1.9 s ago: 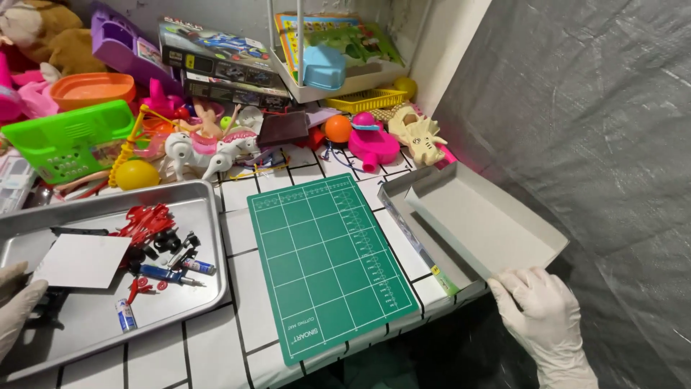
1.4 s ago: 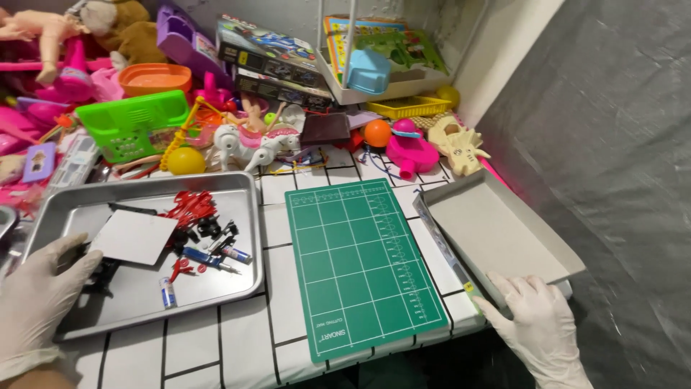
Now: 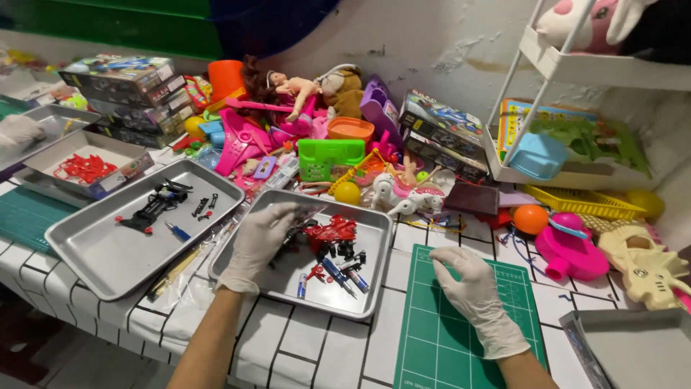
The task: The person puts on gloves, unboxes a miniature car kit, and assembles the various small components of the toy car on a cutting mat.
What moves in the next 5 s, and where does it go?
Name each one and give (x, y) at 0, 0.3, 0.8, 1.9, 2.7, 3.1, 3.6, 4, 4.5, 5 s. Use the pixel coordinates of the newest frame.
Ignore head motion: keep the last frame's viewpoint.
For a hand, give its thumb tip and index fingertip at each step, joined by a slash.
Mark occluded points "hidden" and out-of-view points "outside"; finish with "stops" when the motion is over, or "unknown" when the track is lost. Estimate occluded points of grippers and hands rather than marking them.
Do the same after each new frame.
colorful sticker sheet with white back: (296, 212) (345, 231) (361, 225) (366, 243) stops
red plastic car body: (333, 232) (333, 232) (333, 232) (324, 231) (288, 264) (291, 265) (264, 259) (271, 267) (265, 258) (265, 258)
left hand: (295, 219)/(301, 208) (334, 216)/(331, 208) (356, 212)/(361, 185) (322, 236)/(323, 211) (269, 251)/(274, 230) (300, 260)/(297, 229) (270, 244)/(250, 225) (272, 245)/(258, 224) (329, 276)/(333, 260) (306, 266)/(312, 261)

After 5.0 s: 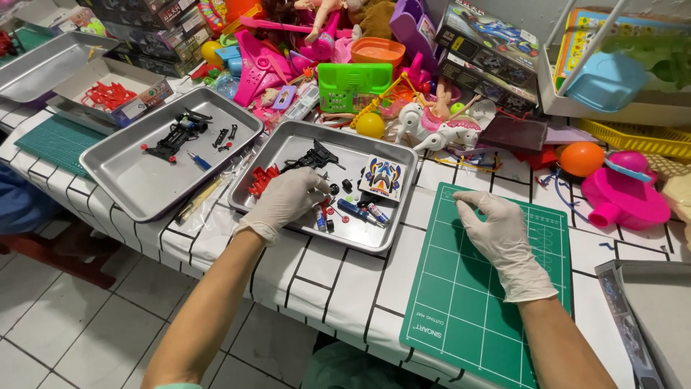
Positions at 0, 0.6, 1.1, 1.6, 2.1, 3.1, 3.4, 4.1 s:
colorful sticker sheet with white back: (382, 177) (382, 177) (382, 177) (392, 177) (365, 168) (320, 153) (305, 154) (305, 154)
thin metal axle: hidden hidden hidden (427, 196) (436, 190) (437, 190) (437, 199) (443, 189)
small black wheel hub: hidden hidden hidden hidden (371, 188) (371, 188) (381, 188) (410, 189)
left hand: (322, 198)/(328, 194) (309, 186)/(311, 185) (352, 183)/(359, 187) (386, 193)/(399, 168) (350, 141)/(359, 140) (321, 167)/(319, 154) (372, 187)/(376, 178) (414, 202)/(420, 171)
right hand: (461, 201)/(453, 195) (461, 201)/(453, 195) (429, 216)/(421, 201) (442, 211)/(428, 203) (453, 201)/(442, 197) (455, 210)/(444, 197) (455, 209)/(447, 202) (453, 206)/(449, 192)

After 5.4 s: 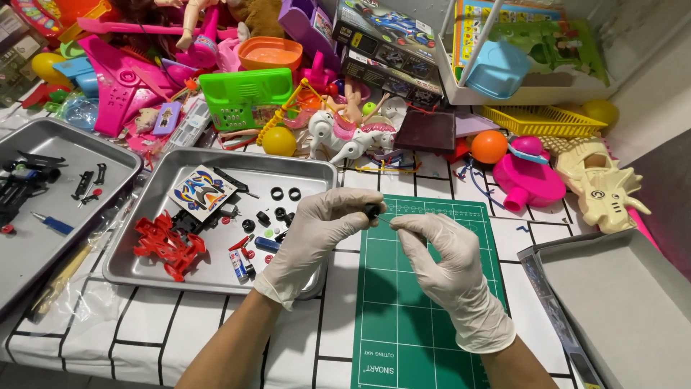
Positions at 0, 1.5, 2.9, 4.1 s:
left hand: (377, 216)/(381, 194) (374, 224)/(376, 206) (380, 229)/(381, 212) (380, 224)/(381, 207)
right hand: (401, 226)/(387, 225) (398, 234)/(380, 233) (382, 238)/(374, 250) (386, 230)/(375, 240)

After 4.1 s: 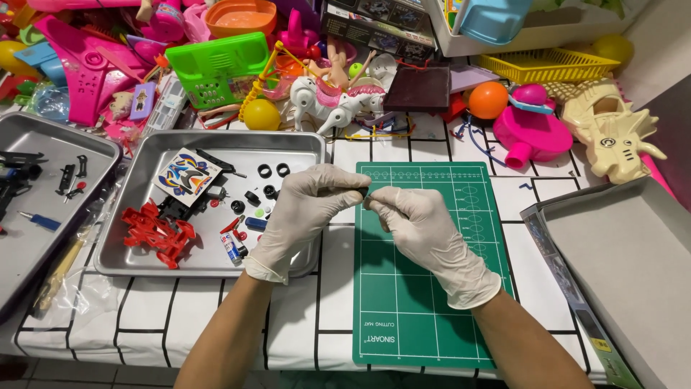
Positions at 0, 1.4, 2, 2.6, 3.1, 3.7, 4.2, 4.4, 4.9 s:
left hand: (368, 193)/(369, 175) (367, 205)/(375, 185) (370, 195)/(370, 172) (372, 208)/(368, 185) (368, 205)/(376, 183) (364, 188)/(366, 166) (369, 187)/(368, 175) stops
right hand: (376, 199)/(365, 211) (371, 207)/(366, 222) (365, 201)/(359, 219) (362, 203)/(361, 225) (369, 208)/(365, 221) (360, 205)/(351, 212) (371, 200)/(362, 212) (370, 198)/(364, 215) (369, 201)/(364, 218)

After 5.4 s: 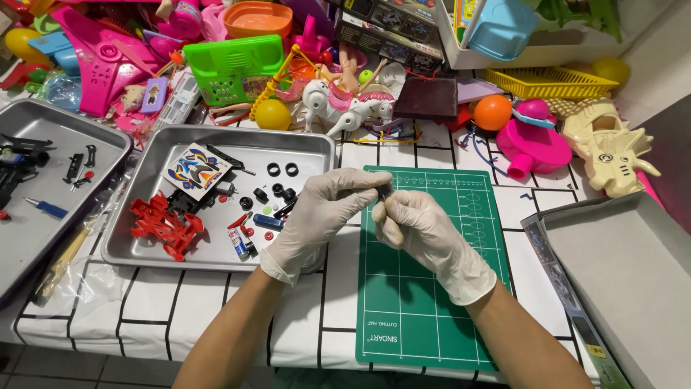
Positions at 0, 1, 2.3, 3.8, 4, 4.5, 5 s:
small black wheel hub: (383, 191) (380, 189) (377, 197) (378, 188) (377, 189) (380, 189) (409, 160)
left hand: (380, 190)/(386, 172) (384, 196)/(389, 174) (381, 204)/(382, 182) (290, 177)/(294, 172) (296, 182)/(294, 179) (322, 171)/(324, 168) (374, 187)/(384, 170)
right hand: (384, 197)/(376, 218) (382, 194)/(375, 214) (380, 201)/(374, 213) (388, 193)/(380, 189) (388, 194)/(378, 191) (389, 195)/(380, 189) (411, 171)/(404, 176)

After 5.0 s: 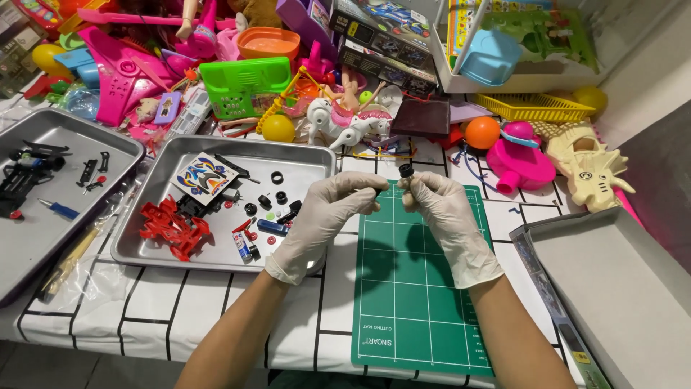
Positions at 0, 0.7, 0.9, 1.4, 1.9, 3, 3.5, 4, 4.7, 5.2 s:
small black wheel hub: (406, 171) (395, 189) (393, 196) (385, 201) (385, 201) (381, 203) (380, 201) (379, 203) (382, 203) (379, 209)
black rubber tire ring: hidden (365, 189) (365, 184) (375, 193) (378, 195) (380, 203) (379, 201) (377, 202) (380, 203) (377, 208)
left hand: (374, 192)/(384, 177) (371, 189)/(377, 175) (373, 186)/(378, 169) (376, 193)/(381, 175) (379, 198)/(382, 177) (378, 200)/(379, 184) (381, 198)/(383, 180) (380, 205)/(380, 187) (388, 211)/(387, 186) (387, 217)/(384, 196)
right hand: (408, 180)/(401, 185) (396, 194)/(391, 197) (395, 198)/(391, 201) (386, 204)/(383, 202) (387, 205)/(384, 199) (382, 208)/(378, 211) (385, 206)/(378, 205) (385, 203)/(377, 205) (386, 210)/(378, 213) (384, 210)/(377, 213)

